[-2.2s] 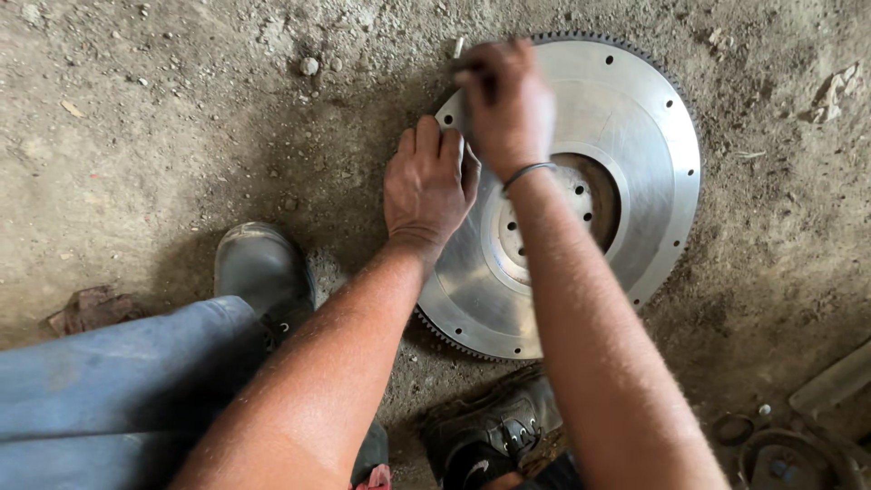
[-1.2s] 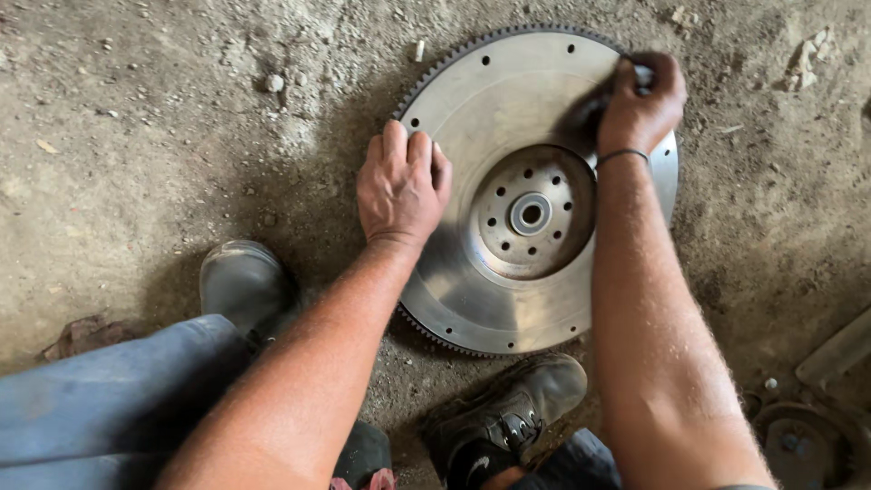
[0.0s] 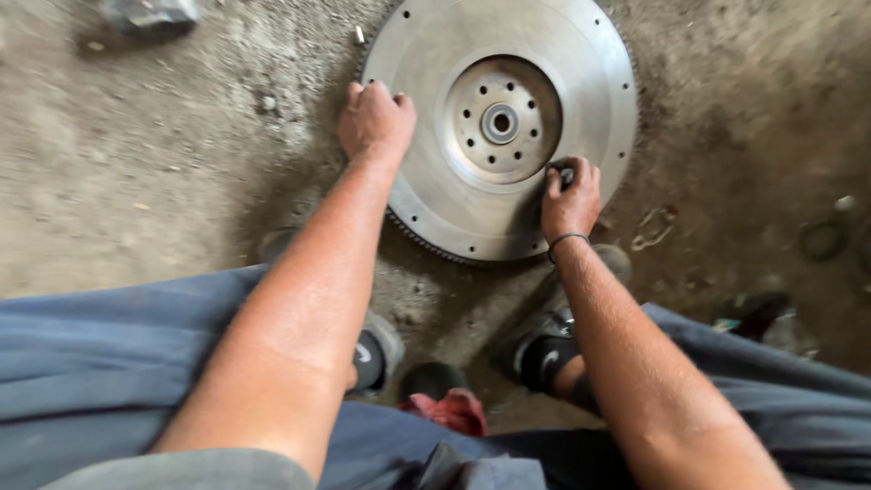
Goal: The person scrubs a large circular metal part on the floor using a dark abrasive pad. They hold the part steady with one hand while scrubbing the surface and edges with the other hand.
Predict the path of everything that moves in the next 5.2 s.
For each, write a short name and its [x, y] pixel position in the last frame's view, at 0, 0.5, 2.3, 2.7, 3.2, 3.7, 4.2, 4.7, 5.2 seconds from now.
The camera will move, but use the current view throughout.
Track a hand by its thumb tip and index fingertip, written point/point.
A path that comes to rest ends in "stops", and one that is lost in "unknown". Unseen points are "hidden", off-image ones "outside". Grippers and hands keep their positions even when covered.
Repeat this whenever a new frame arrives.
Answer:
dark abrasive pad: [563, 176] [472, 200] [456, 188] [453, 174] [457, 172] [453, 164] [448, 153] [435, 138] [436, 146]
right hand: [551, 172]/[560, 166] [468, 210]/[469, 201] [452, 192]/[455, 181] [448, 182]/[450, 170] [450, 178]/[451, 169] [445, 173]/[450, 161] [438, 160]/[443, 151] [429, 148]/[434, 137] [432, 155]/[434, 145]

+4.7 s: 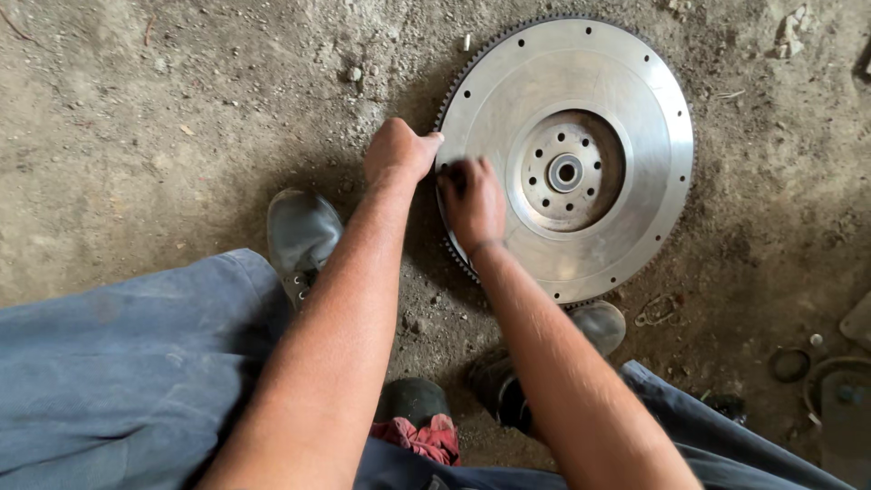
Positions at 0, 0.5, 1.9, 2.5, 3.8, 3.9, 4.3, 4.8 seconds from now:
dark abrasive pad: [455, 174] [453, 182] [492, 265] [511, 280] [512, 275] [480, 256] [528, 282] [513, 283]
left hand: [441, 139]/[409, 142] [441, 139]/[409, 145] [487, 133]/[478, 160] [487, 132]/[478, 164] [494, 130]/[480, 168] stops
right hand: [445, 182]/[453, 172] [446, 190]/[451, 181] [483, 279]/[494, 254] [501, 293]/[509, 278] [504, 288]/[516, 274] [471, 269]/[487, 256] [518, 295]/[532, 278] [505, 296]/[517, 273]

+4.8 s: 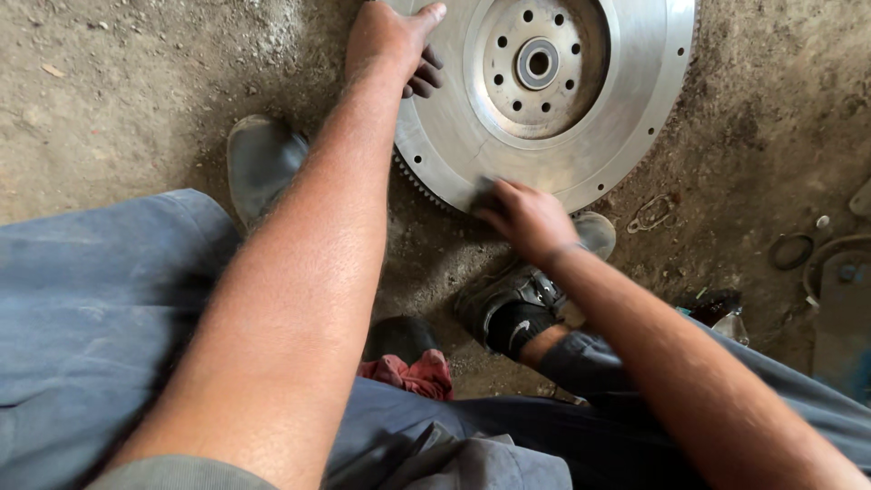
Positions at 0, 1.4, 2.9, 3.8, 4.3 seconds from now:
dark abrasive pad: [486, 197] [544, 172] [473, 90] [491, 142] [494, 150]
right hand: [478, 213]/[490, 186] [532, 179]/[550, 166] [463, 93]/[488, 92] [476, 142]/[499, 141] [482, 158]/[504, 156]

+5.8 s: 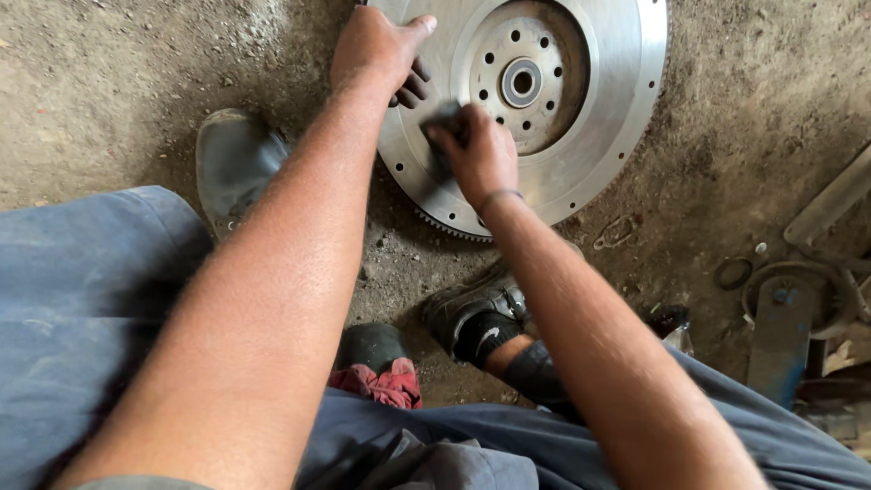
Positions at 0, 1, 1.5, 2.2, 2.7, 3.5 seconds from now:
dark abrasive pad: [445, 125] [428, 139] [438, 166] [413, 123] [478, 156] [454, 149]
left hand: [434, 18]/[425, 61] [429, 16]/[411, 40] [433, 23]/[418, 54] [429, 25]/[411, 45] [428, 20]/[412, 48] [424, 20]/[414, 23]
right hand: [432, 136]/[459, 134] [412, 138]/[436, 132] [424, 171]/[446, 161] [402, 122]/[421, 116] [466, 154]/[488, 147] [443, 150]/[462, 144]

